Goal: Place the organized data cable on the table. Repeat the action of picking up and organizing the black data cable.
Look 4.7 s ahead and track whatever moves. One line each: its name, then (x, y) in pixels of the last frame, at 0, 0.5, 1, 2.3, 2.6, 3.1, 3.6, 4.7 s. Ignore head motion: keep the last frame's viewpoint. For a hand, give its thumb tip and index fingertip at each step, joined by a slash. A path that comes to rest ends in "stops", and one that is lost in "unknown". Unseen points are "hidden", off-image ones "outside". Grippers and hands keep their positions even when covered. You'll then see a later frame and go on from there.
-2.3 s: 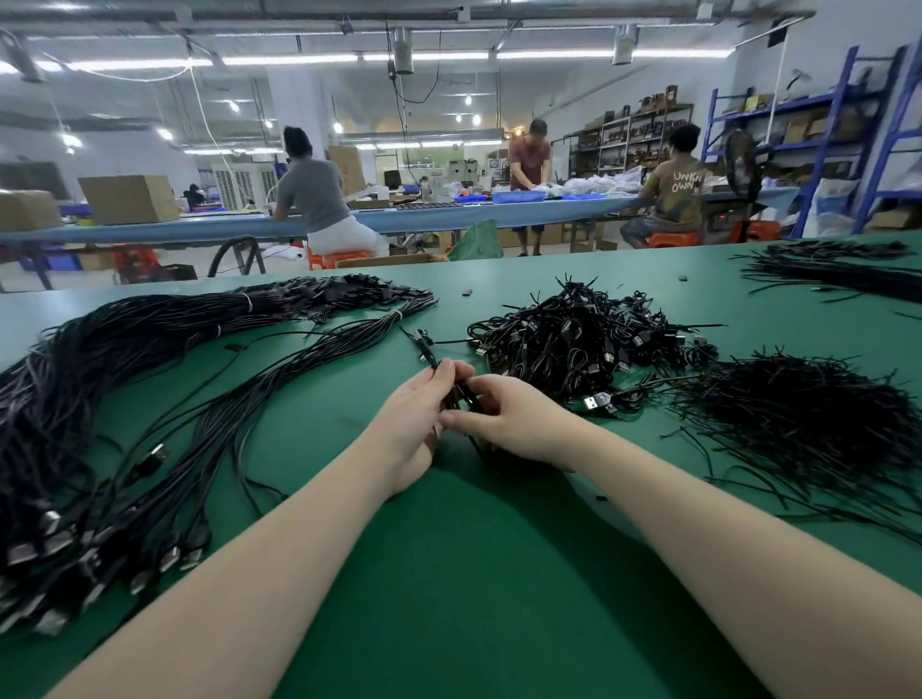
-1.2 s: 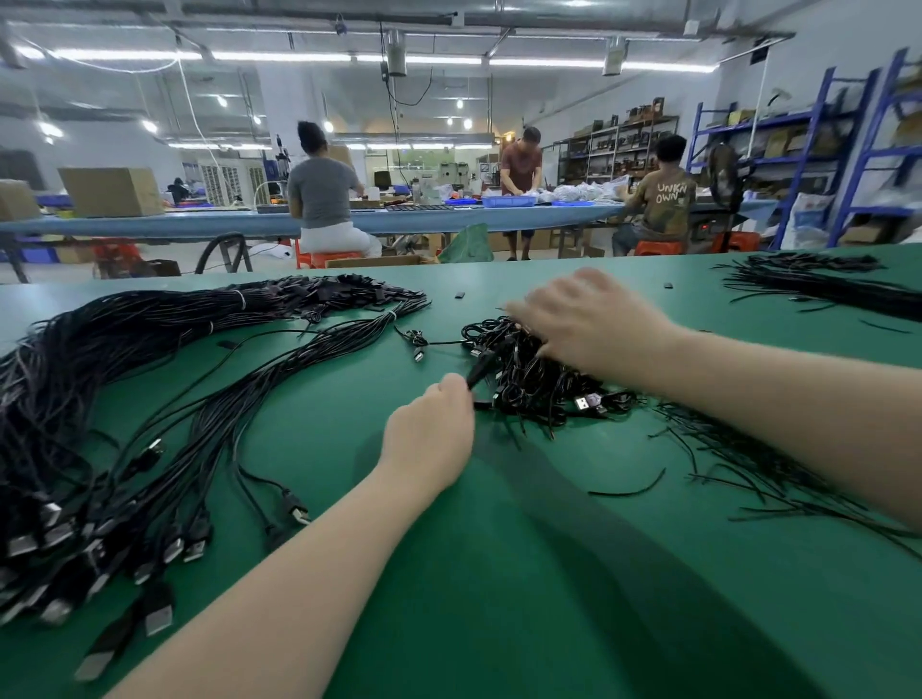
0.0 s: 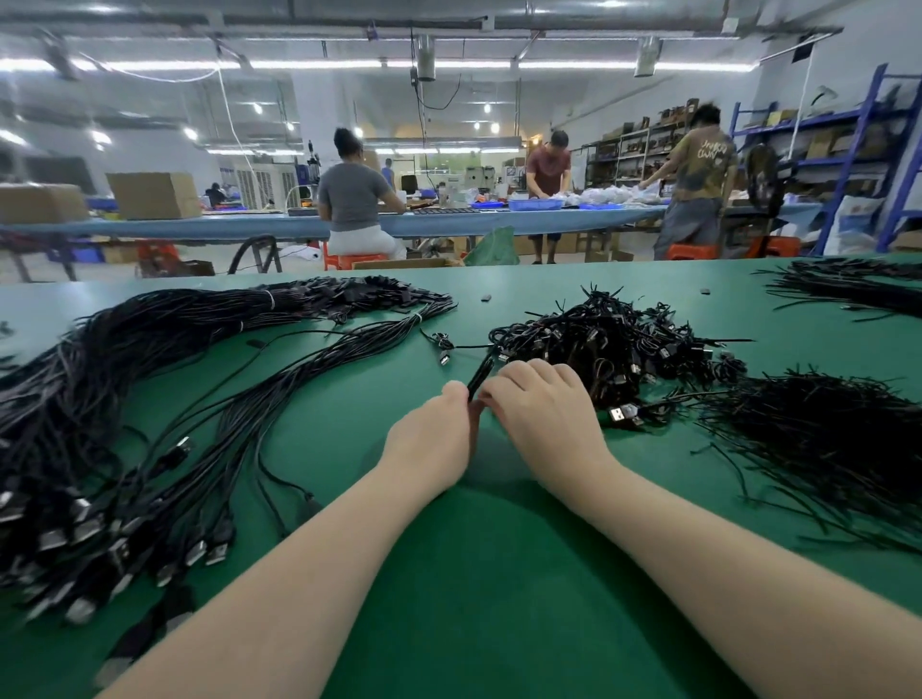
black USB cable: (478, 379) (505, 383) (539, 387) (493, 377) (498, 395) (494, 414) (503, 412) (521, 389)
left hand: (474, 393)/(455, 413) (470, 400)/(462, 408) (540, 403)/(518, 427) (495, 377)/(494, 379) (496, 369)/(495, 406) (485, 386)/(496, 431) (480, 380)/(489, 424) (502, 408)/(522, 367)
right hand: (497, 404)/(494, 399) (494, 404)/(480, 399) (532, 387)/(542, 372) (498, 392)/(497, 402) (506, 380)/(504, 391) (510, 394)/(512, 401) (508, 402)/(510, 402) (532, 376)/(530, 382)

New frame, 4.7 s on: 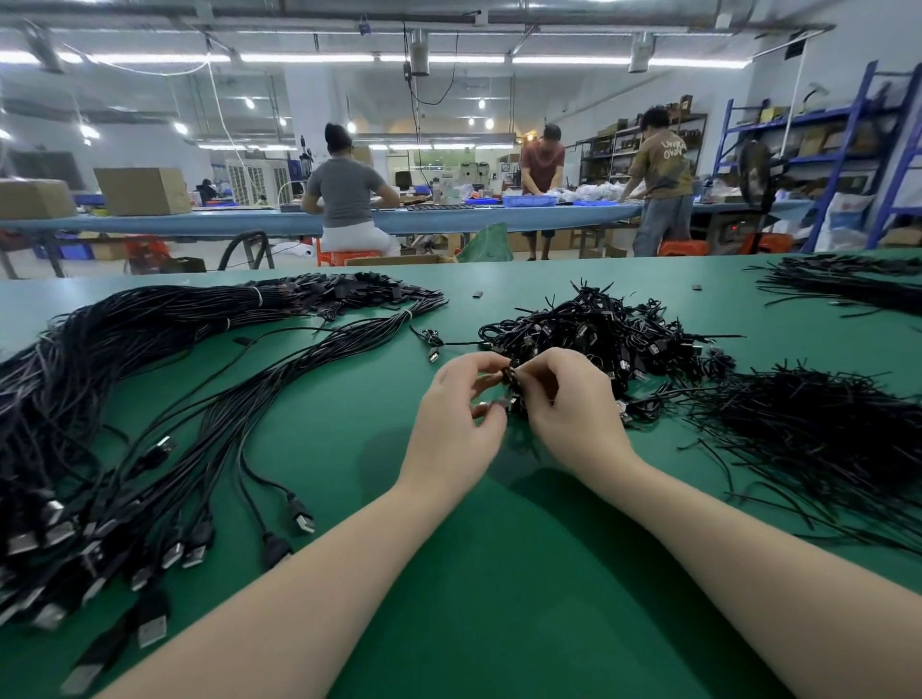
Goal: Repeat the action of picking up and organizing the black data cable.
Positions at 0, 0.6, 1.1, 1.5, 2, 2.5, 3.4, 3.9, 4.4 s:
black USB cable: (511, 386) (488, 395) (489, 400) (493, 389) (480, 366) (454, 403) hidden hidden hidden
thin tied bundle of black cables: (246, 396) (246, 396) (246, 396) (246, 396) (246, 396) (246, 396) (246, 396) (246, 396) (215, 380)
left hand: (492, 405)/(512, 364) (482, 368)/(493, 374) (473, 402)/(502, 377) (488, 392)/(496, 374) (484, 370)/(474, 387) (463, 369)/(467, 367) (243, 405)/(237, 409) (210, 362)/(207, 387) (138, 202)/(169, 231)
right hand: (523, 372)/(520, 379) (510, 378)/(512, 388) (509, 382)/(507, 384) (520, 388)/(508, 386) (506, 383)/(511, 389) (505, 392)/(494, 386) (424, 438)/(416, 436) stops

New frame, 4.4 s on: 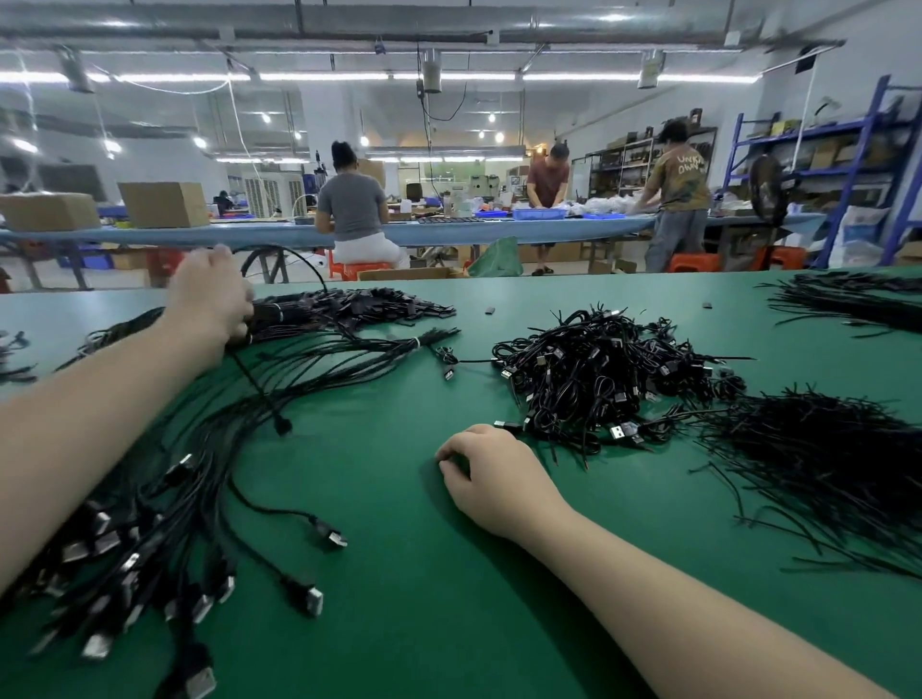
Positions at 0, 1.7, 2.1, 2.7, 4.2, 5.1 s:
black USB cable: (259, 252) (265, 252) (289, 245) (323, 235) (497, 331) (475, 372)
left hand: (178, 233)/(203, 258) (271, 267)/(280, 299) unknown
right hand: (445, 457)/(436, 457) (447, 445)/(442, 427) (442, 358)/(427, 358) (298, 299)/(329, 222) (509, 329)/(504, 353) (492, 333)/(492, 373)

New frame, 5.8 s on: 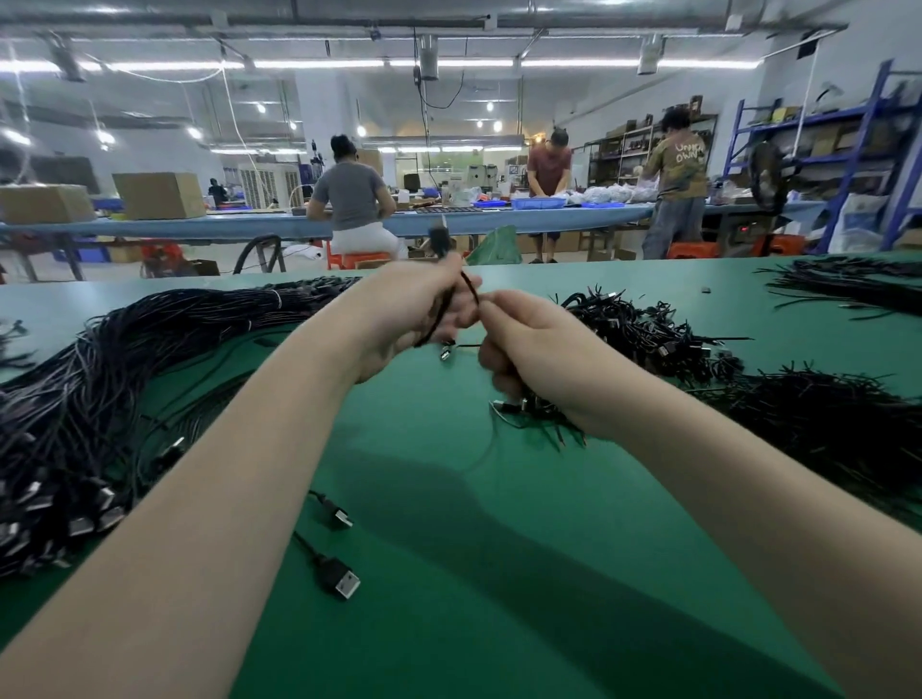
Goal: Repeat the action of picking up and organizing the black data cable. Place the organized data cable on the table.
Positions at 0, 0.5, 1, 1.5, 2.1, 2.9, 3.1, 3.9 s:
black USB cable: (449, 300) (443, 363) (444, 303) (473, 357) (488, 366) (522, 414) (529, 412) (527, 403)
left hand: (461, 253)/(487, 289) (484, 328)/(496, 378) (437, 234)/(475, 245) (478, 302)/(499, 328) (491, 310)/(514, 336) (486, 444)/(489, 439) (504, 432)/(498, 427) (521, 404)/(507, 429)
right hand: (478, 301)/(466, 330) (515, 311)/(518, 350) (466, 344)/(460, 385) (489, 349)/(479, 361) (460, 368)/(491, 393) (519, 415)/(526, 416) (542, 401)/(539, 402) (659, 338)/(643, 303)

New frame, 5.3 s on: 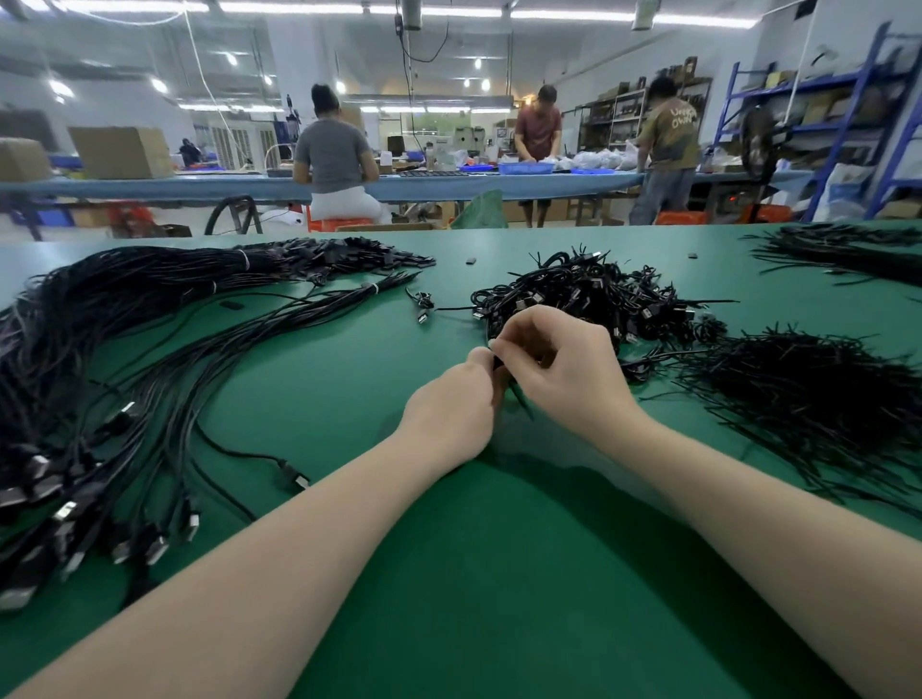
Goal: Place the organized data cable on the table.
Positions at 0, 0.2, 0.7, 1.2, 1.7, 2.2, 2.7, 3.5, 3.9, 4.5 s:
black USB cable: (498, 366) (517, 372) (579, 390) (486, 367) (494, 369) (510, 368) (516, 364) (500, 349) (487, 386) (493, 349)
black twist tie: (516, 389) (518, 387) (511, 380) (504, 374) (497, 368) (514, 364) (514, 360) (512, 354) stops
left hand: (497, 369)/(485, 375) (503, 372)/(489, 374) (572, 396)/(545, 408) (470, 327)/(482, 347) (482, 334)/(484, 368) (495, 336)/(499, 383) (498, 330)/(539, 334) (512, 350)/(519, 351) (491, 349)/(476, 332) (504, 357)/(506, 359)
right hand: (499, 344)/(501, 343) (497, 342)/(501, 346) (560, 377)/(563, 377) (501, 340)/(509, 353) (491, 362)/(491, 366) (524, 350)/(521, 361) (530, 356)/(525, 360) (523, 353)/(512, 346) (517, 358)/(514, 367) (527, 363)/(524, 364)

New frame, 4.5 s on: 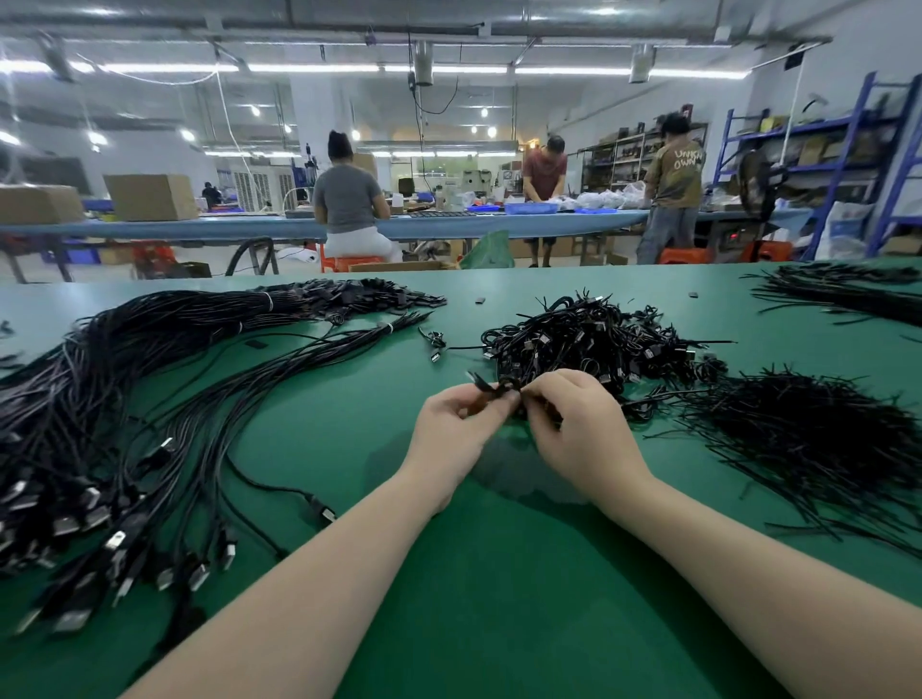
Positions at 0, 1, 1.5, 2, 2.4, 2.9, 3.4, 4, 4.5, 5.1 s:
black USB cable: (503, 389) (517, 352) hidden hidden hidden hidden hidden hidden hidden hidden
black USB cable: hidden hidden hidden hidden hidden hidden (314, 177) (504, 326) (459, 338) (436, 378)
left hand: (513, 396)/(515, 398) (463, 352)/(467, 353) (194, 415)/(188, 419) (199, 410)/(165, 411) (208, 406)/(167, 416) (185, 279)/(200, 291) (268, 122)/(276, 132) (464, 365)/(470, 358) (365, 230)/(379, 239) (415, 250)/(437, 310)
right hand: (534, 402)/(532, 403) (542, 361)/(537, 347) (470, 410)/(439, 377) (442, 430)/(426, 434) (441, 430)/(426, 434) (443, 429)/(429, 433) (437, 423)/(427, 393) (551, 276)/(560, 292) (502, 312)/(508, 349) (468, 376)/(500, 414)

